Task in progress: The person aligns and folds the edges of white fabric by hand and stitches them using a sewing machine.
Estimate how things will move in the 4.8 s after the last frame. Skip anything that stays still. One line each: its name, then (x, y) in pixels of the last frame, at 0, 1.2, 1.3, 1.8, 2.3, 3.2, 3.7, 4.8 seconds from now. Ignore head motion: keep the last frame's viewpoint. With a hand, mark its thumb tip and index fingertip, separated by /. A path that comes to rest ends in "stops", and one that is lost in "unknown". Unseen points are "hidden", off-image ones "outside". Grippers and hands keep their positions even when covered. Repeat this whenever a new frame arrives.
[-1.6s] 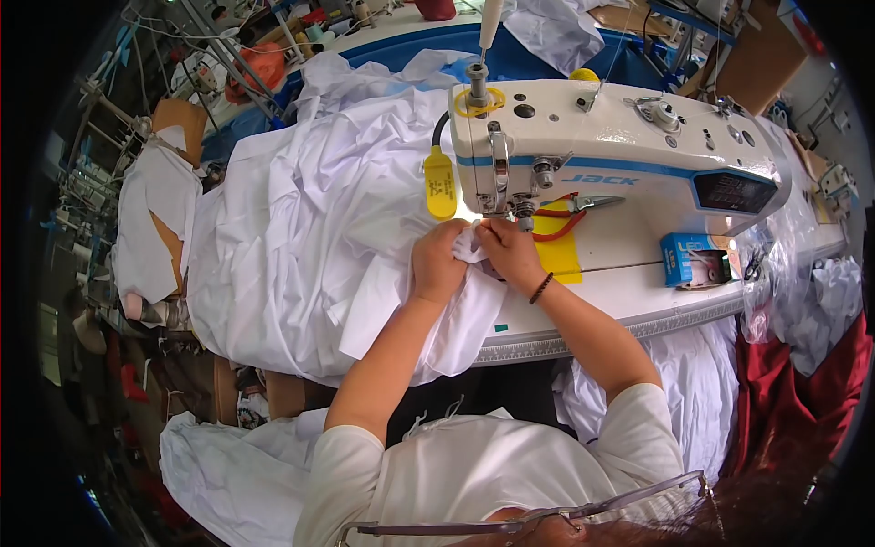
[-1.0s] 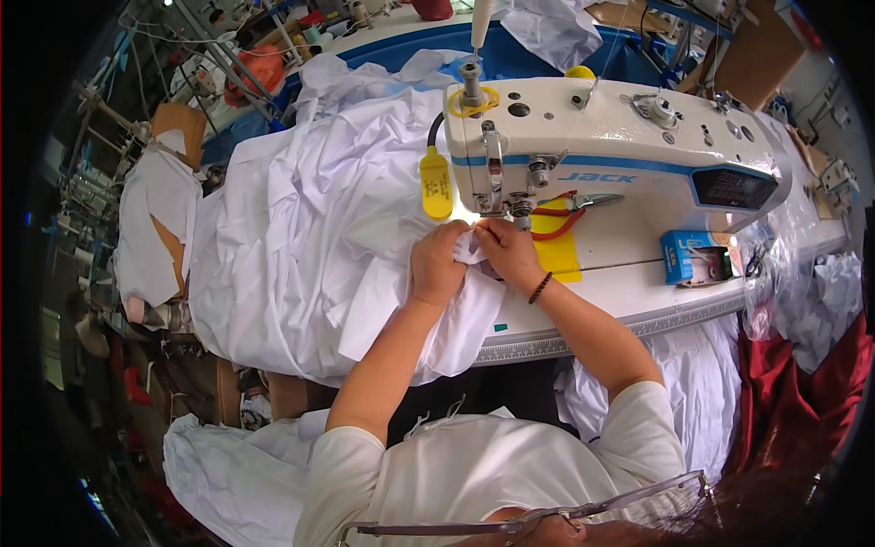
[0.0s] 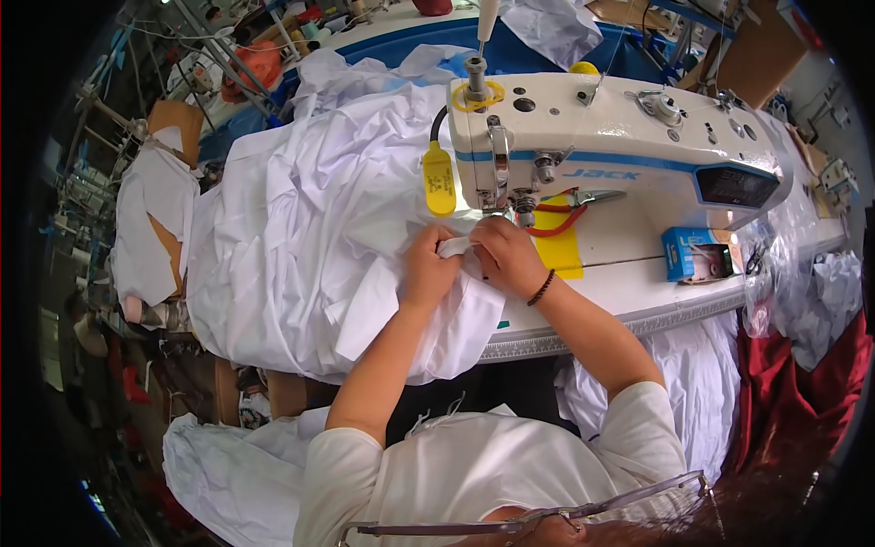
awl with cream handle: (487, 22) (487, 22) (487, 22) (487, 22) (487, 22) (496, 24) (507, 252) (485, 247)
left hand: (458, 253)/(454, 241) (463, 246)/(461, 240) (463, 244)/(459, 240) (444, 249)/(451, 247) (415, 279)/(418, 264) (472, 257)/(472, 250) stops
right hand: (475, 249)/(471, 236) (475, 248)/(475, 240) (474, 248)/(475, 241) (475, 245)/(475, 236) (475, 247)/(473, 240) outside (524, 269)/(512, 256) (517, 258)/(487, 246)

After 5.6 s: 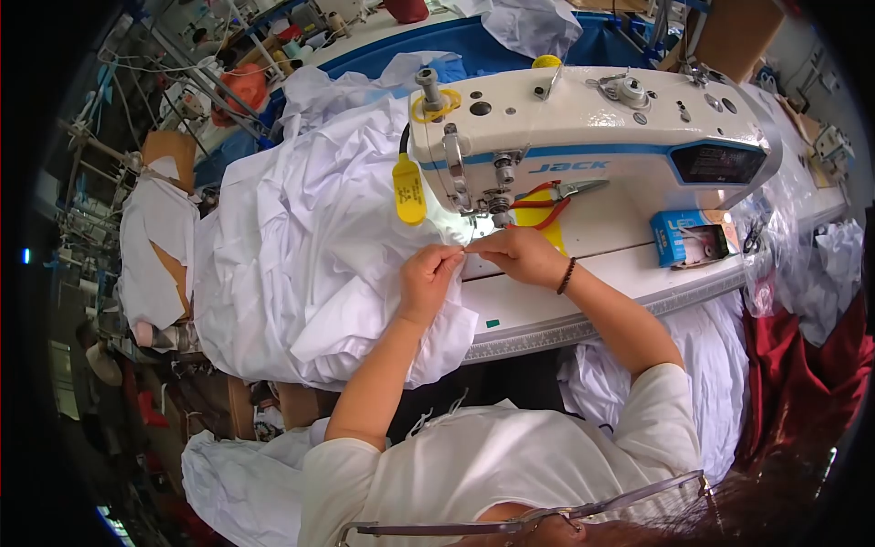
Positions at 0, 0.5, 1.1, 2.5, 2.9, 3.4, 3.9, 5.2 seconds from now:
white fabric garment: (369, 263) (368, 261) (366, 271) (361, 301) (392, 332) (410, 313) (405, 344) (394, 290)
awl with cream handle: (469, 249) (476, 243) (472, 103) (438, 33) (438, 33) (438, 33) hidden hidden
left hand: (459, 257)/(456, 251) (457, 255)/(455, 248) (478, 276)/(472, 278) (273, 369)/(272, 355) (429, 323)/(441, 301) (415, 300)/(404, 275) (428, 318)/(410, 261) (462, 275)/(466, 263)
right hand: (483, 257)/(468, 248) (494, 250)/(482, 246) (510, 127)/(488, 115) (486, 282)/(480, 277) (501, 284)/(495, 275) (510, 269)/(504, 263) (503, 382)/(490, 364) (504, 249)/(495, 244)

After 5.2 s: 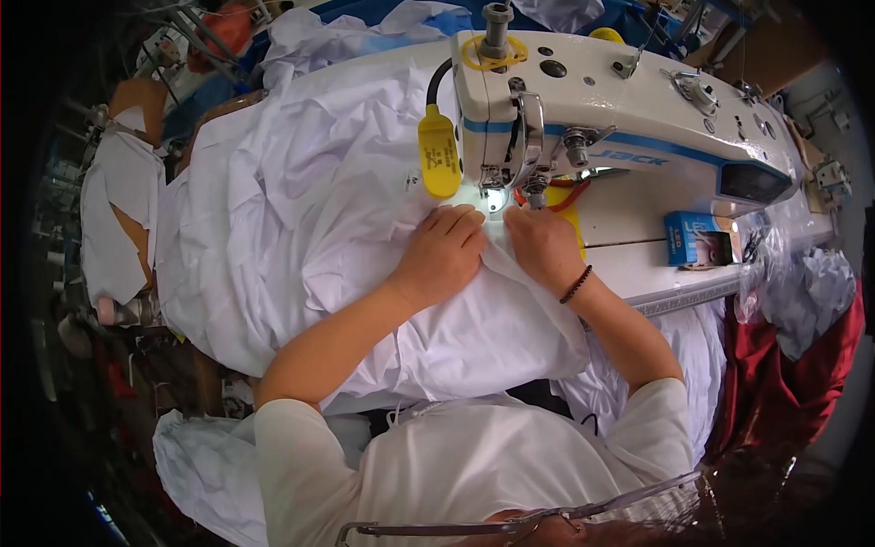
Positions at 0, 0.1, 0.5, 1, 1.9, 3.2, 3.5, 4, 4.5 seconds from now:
left hand: (471, 255)/(478, 242) (473, 259)/(481, 240) (479, 267)/(492, 234) (481, 267)/(492, 242) (479, 263)/(484, 241) (481, 263)/(483, 256) (481, 265)/(486, 258) (474, 268)/(488, 246) (473, 267)/(491, 240)
right hand: (518, 228)/(508, 221) (518, 231)/(505, 221) (515, 236)/(498, 219) (503, 199)/(509, 191) (510, 254)/(497, 233) (520, 211)/(521, 208) (507, 217)/(523, 214) stops

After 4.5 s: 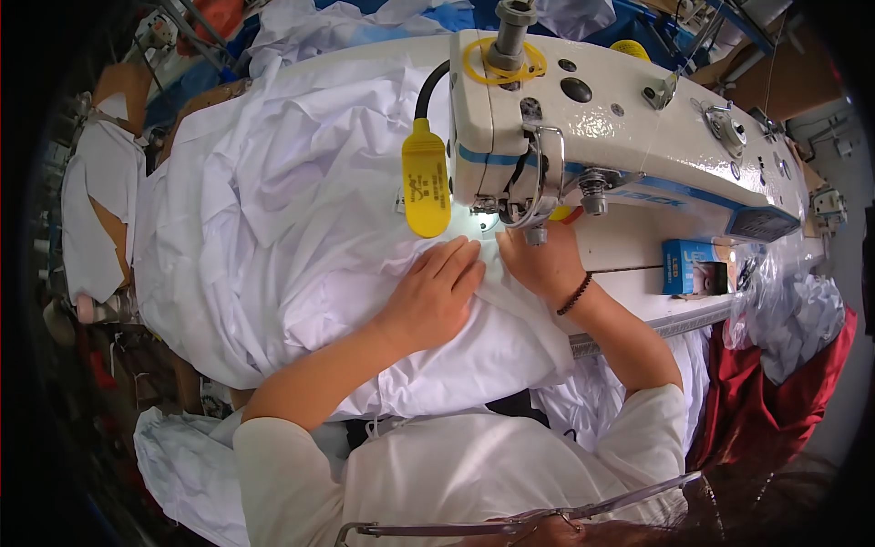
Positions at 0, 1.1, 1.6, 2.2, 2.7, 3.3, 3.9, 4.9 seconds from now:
white fabric garment: (366, 280) (356, 266) (357, 270) (377, 272) (362, 248) (353, 250) (326, 235) (328, 230)
left hand: (459, 292)/(480, 265) (455, 262)/(472, 234) (459, 255)/(481, 228) (380, 330)/(371, 282) (409, 147)/(430, 130) (348, 202)/(357, 185) (460, 276)/(476, 252) (453, 253)/(469, 229)
right hand: (498, 242)/(518, 236) (493, 222)/(509, 225) (493, 221)/(510, 229) (503, 214)/(511, 217) (491, 246)/(500, 244) (479, 277)/(467, 255) (503, 269)/(485, 248) (502, 248)/(480, 225)

